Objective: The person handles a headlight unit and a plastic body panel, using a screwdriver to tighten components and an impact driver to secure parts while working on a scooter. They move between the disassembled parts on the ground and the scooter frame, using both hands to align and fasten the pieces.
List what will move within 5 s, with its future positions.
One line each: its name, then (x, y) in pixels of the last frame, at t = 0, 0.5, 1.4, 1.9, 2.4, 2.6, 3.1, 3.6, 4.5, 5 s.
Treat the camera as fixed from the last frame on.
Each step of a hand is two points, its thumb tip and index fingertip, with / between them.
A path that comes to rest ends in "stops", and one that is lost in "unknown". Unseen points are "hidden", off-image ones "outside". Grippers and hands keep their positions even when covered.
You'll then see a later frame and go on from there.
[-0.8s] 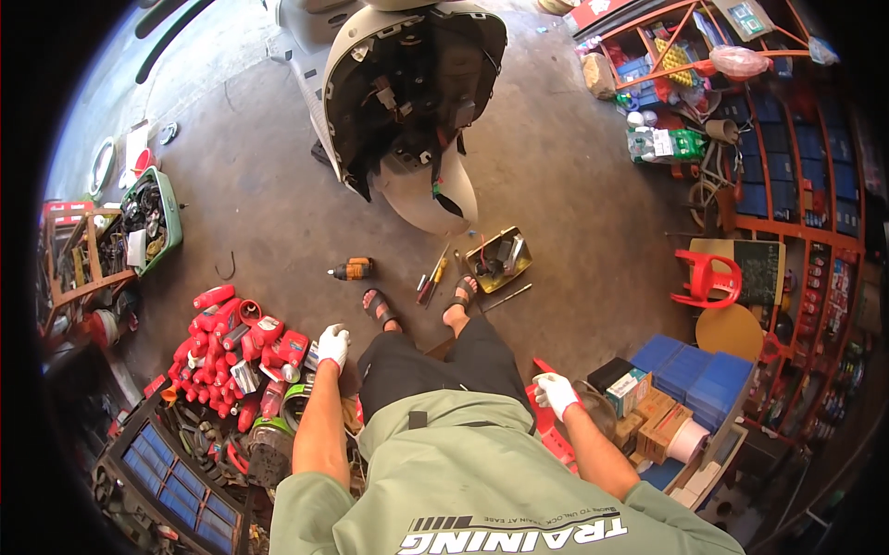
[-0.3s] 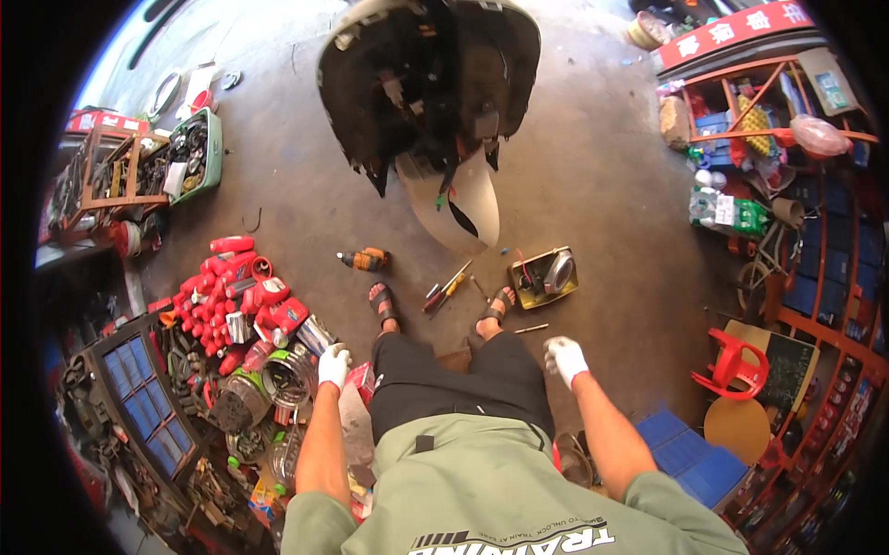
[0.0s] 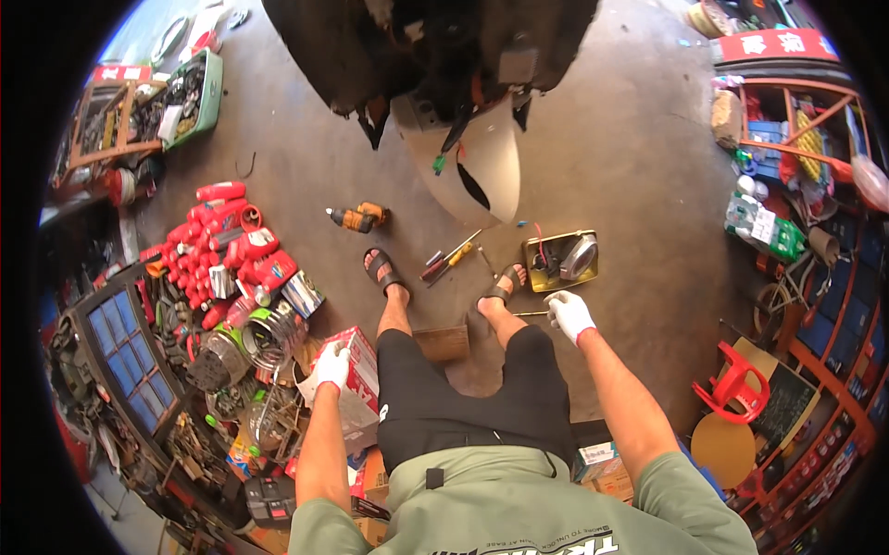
small offset metal wrench: (547, 301) (549, 268) (549, 220) (584, 224) (510, 173) (485, 156) (485, 138) (487, 143) (529, 177) hidden
dark metal socket: hidden (437, 260) (437, 260) (437, 260) (437, 260) (437, 260) (437, 260) (437, 260) (437, 248) (437, 242)
shiny silver socket: (433, 258) (433, 258) (433, 258) (433, 258) (433, 258) (433, 258) (433, 258) (433, 258) (439, 246) (441, 240)
left hand: (346, 349)/(342, 343) (342, 258)/(336, 249) (375, 210)/(362, 202) (368, 216)/(362, 207) (329, 273)/(329, 263) (322, 277)/(320, 272) (328, 271)/(326, 270) (328, 276)/(326, 275) (357, 239)/(342, 223) (366, 210)/(361, 206)
right hand: (553, 304)/(546, 303) (503, 261)/(509, 260) (524, 235)/(523, 242) (571, 247)/(578, 247) (523, 202)/(520, 198) (500, 183)/(496, 176) (496, 163)/(491, 160) (498, 167)/(494, 163) (439, 261)/(440, 259) (443, 248)/(442, 240)

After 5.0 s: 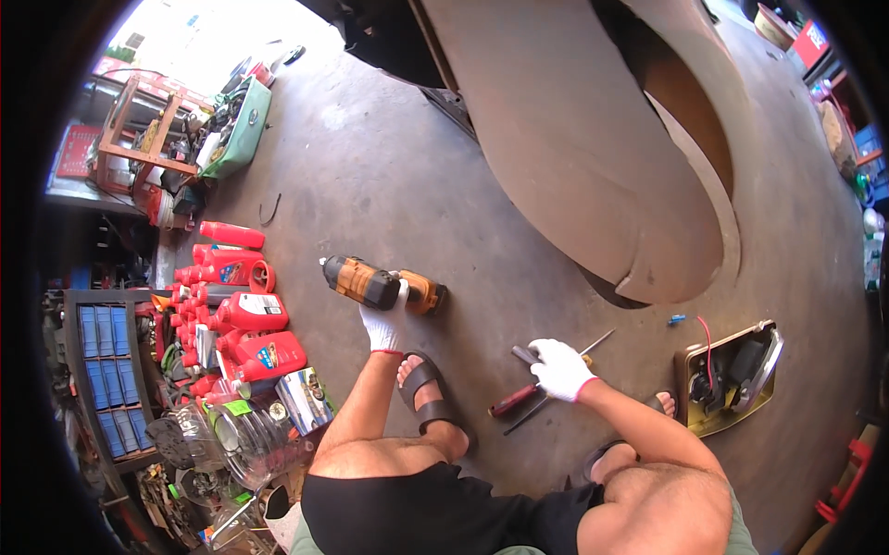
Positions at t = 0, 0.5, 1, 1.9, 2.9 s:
orange and black impact driver: (381, 287) (458, 338) (486, 372) stops
dark metal socket: (525, 357) (582, 312) (571, 328) stops
shiny silver socket: (533, 352) (573, 327) (574, 349) (562, 349) (564, 352)
left hand: (399, 285)/(391, 277) (470, 344)/(485, 326) (496, 378)/(522, 374) (498, 383)/(520, 374) (501, 371)/(517, 365)
right hand: (536, 367)/(535, 353) (584, 316)/(576, 304) (589, 326)/(584, 313) (572, 328)/(572, 320) (587, 314)/(569, 318)

